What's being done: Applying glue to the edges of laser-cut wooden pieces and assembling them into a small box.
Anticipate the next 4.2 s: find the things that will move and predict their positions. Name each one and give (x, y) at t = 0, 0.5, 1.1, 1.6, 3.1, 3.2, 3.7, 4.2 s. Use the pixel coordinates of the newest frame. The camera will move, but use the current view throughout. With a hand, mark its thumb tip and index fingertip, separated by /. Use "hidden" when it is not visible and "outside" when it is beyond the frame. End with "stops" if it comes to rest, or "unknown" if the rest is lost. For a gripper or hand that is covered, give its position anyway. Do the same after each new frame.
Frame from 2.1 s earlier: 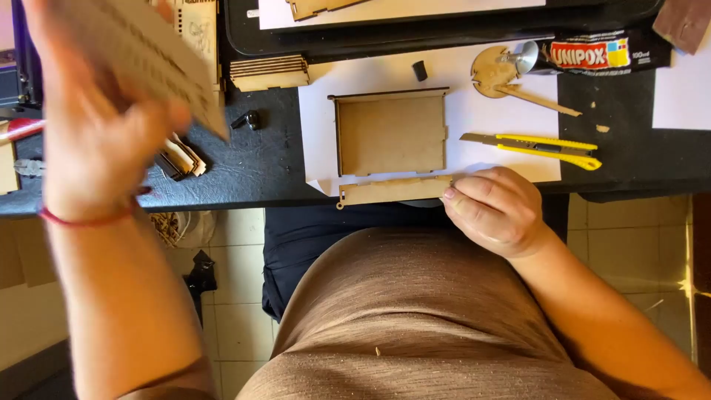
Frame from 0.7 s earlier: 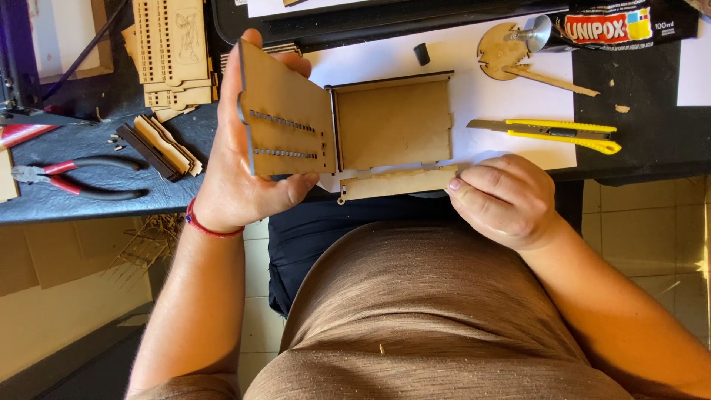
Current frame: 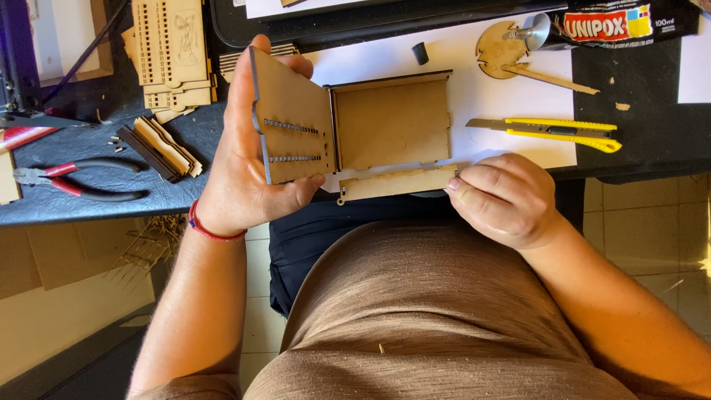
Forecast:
engraved wooden lid panel: (291, 120) (291, 117) (309, 112) (312, 113) (314, 107) (315, 106) (319, 115) (316, 129)
partly assembled wooden box base: (392, 122) (392, 122) (388, 119) (390, 119) (389, 113) (389, 111) (388, 106) (389, 102)
long wooden side piece with hinge hole: (400, 182) (399, 183) (400, 182) (401, 182) (400, 170) (401, 168) (401, 165) (400, 160)
left hand: (320, 176)/(257, 40) (323, 171)/(258, 32) (326, 178)/(285, 36) (332, 174)/(285, 27) (344, 166)/(327, 77) (345, 166)/(329, 77) (343, 180)/(325, 55) (358, 201)/(310, 56)
right hand: (450, 180)/(454, 187) (451, 179)/(454, 187) (449, 179)/(455, 188) (450, 180)/(454, 187) (451, 167)/(450, 172) (453, 164)/(451, 170) (451, 157)/(453, 164) (452, 153)/(451, 155)

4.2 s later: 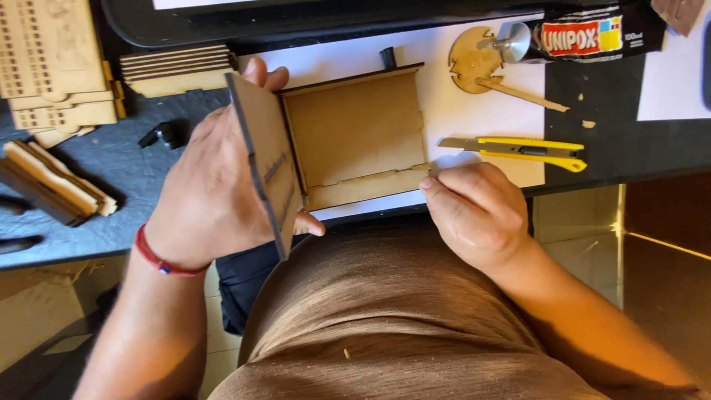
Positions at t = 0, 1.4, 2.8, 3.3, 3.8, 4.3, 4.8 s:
engraved wooden lid panel: (268, 164) (322, 184) hidden hidden (323, 145) (312, 148) (318, 139)
partly assembled wooden box base: (357, 128) (361, 124) (377, 159) (368, 154) (372, 151) (367, 150) (367, 140)
long wooden side piece with hinge hole: (369, 188) (384, 179) (366, 185) stops
left hand: (324, 241)/(252, 73) (307, 198)/(273, 75) unknown
right hand: (426, 179)/(426, 183) (422, 171)/(424, 161) (329, 183)/(336, 189) (333, 188)/(345, 194) stops

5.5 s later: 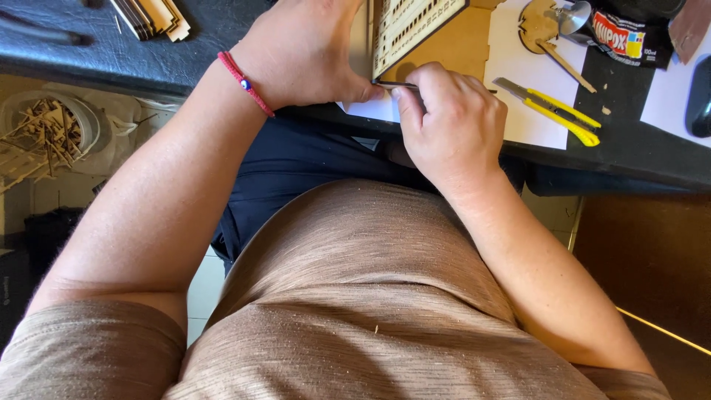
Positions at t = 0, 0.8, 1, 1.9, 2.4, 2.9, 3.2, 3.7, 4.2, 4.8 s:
engraved wooden lid panel: (411, 29) (453, 14) (452, 11) (468, 24) stops
partly assembled wooden box base: (450, 43) (461, 66) (461, 72) (373, 41) (375, 44) (376, 46) stops
left hand: (380, 98)/(375, 2) (387, 104)/outside (397, 109)/outside (386, 115)/outside (390, 111)/outside (396, 110)/outside (393, 107)/outside (397, 117)/outside (391, 119)/outside (393, 111)/outside
right hand: (401, 87)/(417, 88) (403, 89)/(415, 91) (405, 93)/(417, 94) (460, 49)/(453, 48) (460, 45)/(459, 37) (464, 43)/(453, 43) (464, 48)/(460, 33) (463, 48)/(458, 41) (464, 46)/(459, 35) (466, 43)/(455, 46)

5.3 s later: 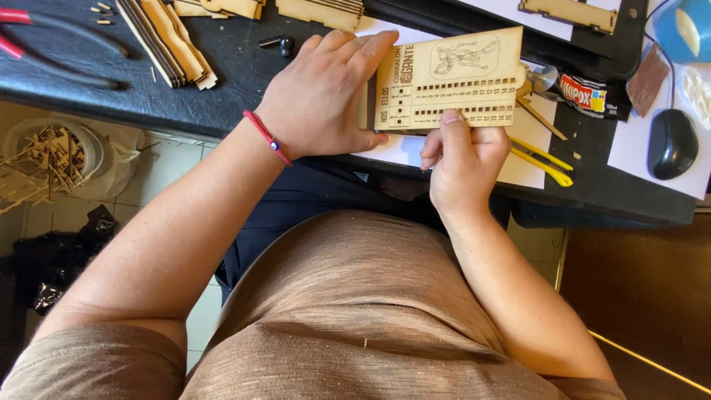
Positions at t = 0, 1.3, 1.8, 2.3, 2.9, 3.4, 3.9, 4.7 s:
engraved wooden lid panel: (449, 83) (406, 91) (408, 91) (411, 87) (418, 90) (411, 100) (404, 101) (431, 88)
partly assembled wooden box base: (372, 102) (422, 138) (419, 136) (404, 132) (409, 134) (423, 113) (421, 108) (431, 132)
long wooden side piece with hinge hole: (413, 132) (443, 141) (438, 141) (426, 139) (427, 139) (435, 143) stops
left hand: (386, 147)/(391, 36) (377, 149)/(397, 43) (376, 151)/(398, 43) (373, 151)/(395, 38) (375, 152)/(395, 42) (374, 150)/(393, 33) (375, 149)/(394, 32) (380, 156)/(389, 12)
right hand: (450, 111)/(437, 146) (452, 157)/(462, 82) (451, 160)/(443, 83) (416, 134)/(405, 132) (430, 131)/(432, 146) (480, 154)/(474, 152) (509, 132)/(495, 121) (519, 77)/(507, 83)

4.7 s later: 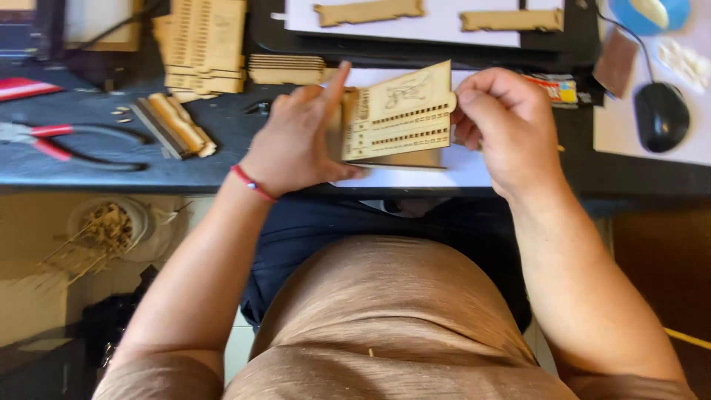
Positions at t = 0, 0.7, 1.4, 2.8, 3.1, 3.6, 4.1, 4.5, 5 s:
engraved wooden lid panel: (400, 114) (384, 114) stops
partly assembled wooden box base: (405, 153) (404, 132) stops
short notched wooden end piece: hidden hidden (184, 128) (451, 188) (446, 195) (457, 199) (460, 217) (478, 214) (474, 209)
thin wooden glue applicator stick: (519, 121) (519, 121) (519, 121) (509, 102) (508, 103) (505, 115) (511, 115) (518, 114) (516, 111)
round notched wooden disc: (480, 92) (480, 92) (480, 92) (480, 92) (480, 92) (477, 104) (482, 113) stops
left hand: (365, 182)/(345, 63) (222, 90)/(219, 82) (147, 149)/(122, 102) (461, 178)/(462, 115) (450, 180)/(446, 120) (461, 184)/(454, 128) (468, 202)/(457, 146) (485, 202)/(472, 141) (487, 195)/(470, 136)
right hand: (465, 94)/(455, 101) (455, 124)/(444, 118) (515, 244)/(506, 240) (529, 107)/(520, 106) (519, 105)/(517, 112) (521, 110)/(503, 112) (525, 117)/(512, 125) (525, 115)/(514, 103) (532, 112)/(513, 111)

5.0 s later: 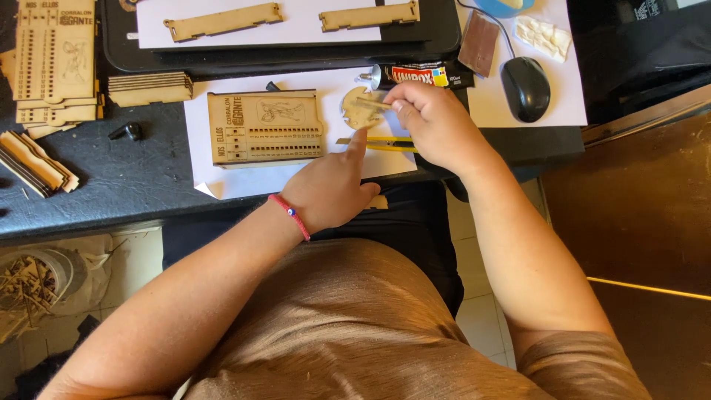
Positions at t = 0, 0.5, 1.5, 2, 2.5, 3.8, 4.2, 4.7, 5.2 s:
short notched wooden end piece: (375, 202) (382, 191) (349, 183) (328, 232) (325, 250) (335, 257) (336, 259) stops
thin wooden glue applicator stick: (381, 104) (401, 74) (389, 193) (447, 242) (377, 251) (378, 242) (375, 254) (371, 266) (385, 228)
left hand: (377, 188)/(356, 133) (373, 189)/(364, 136) (329, 216)/(336, 194) (301, 221)/(310, 212) (316, 279)/(321, 218) (322, 289)/(328, 217) (323, 290)/(328, 217) (326, 294)/(332, 218) (324, 292)/(344, 240)
right hand: (400, 104)/(386, 105) (419, 81)/(411, 81) (401, 205)/(396, 197) (445, 259)/(441, 236) (384, 259)/(382, 244) (390, 235)/(385, 236) (385, 247)/(383, 249) (374, 261)/(372, 258) (396, 228)/(394, 223)

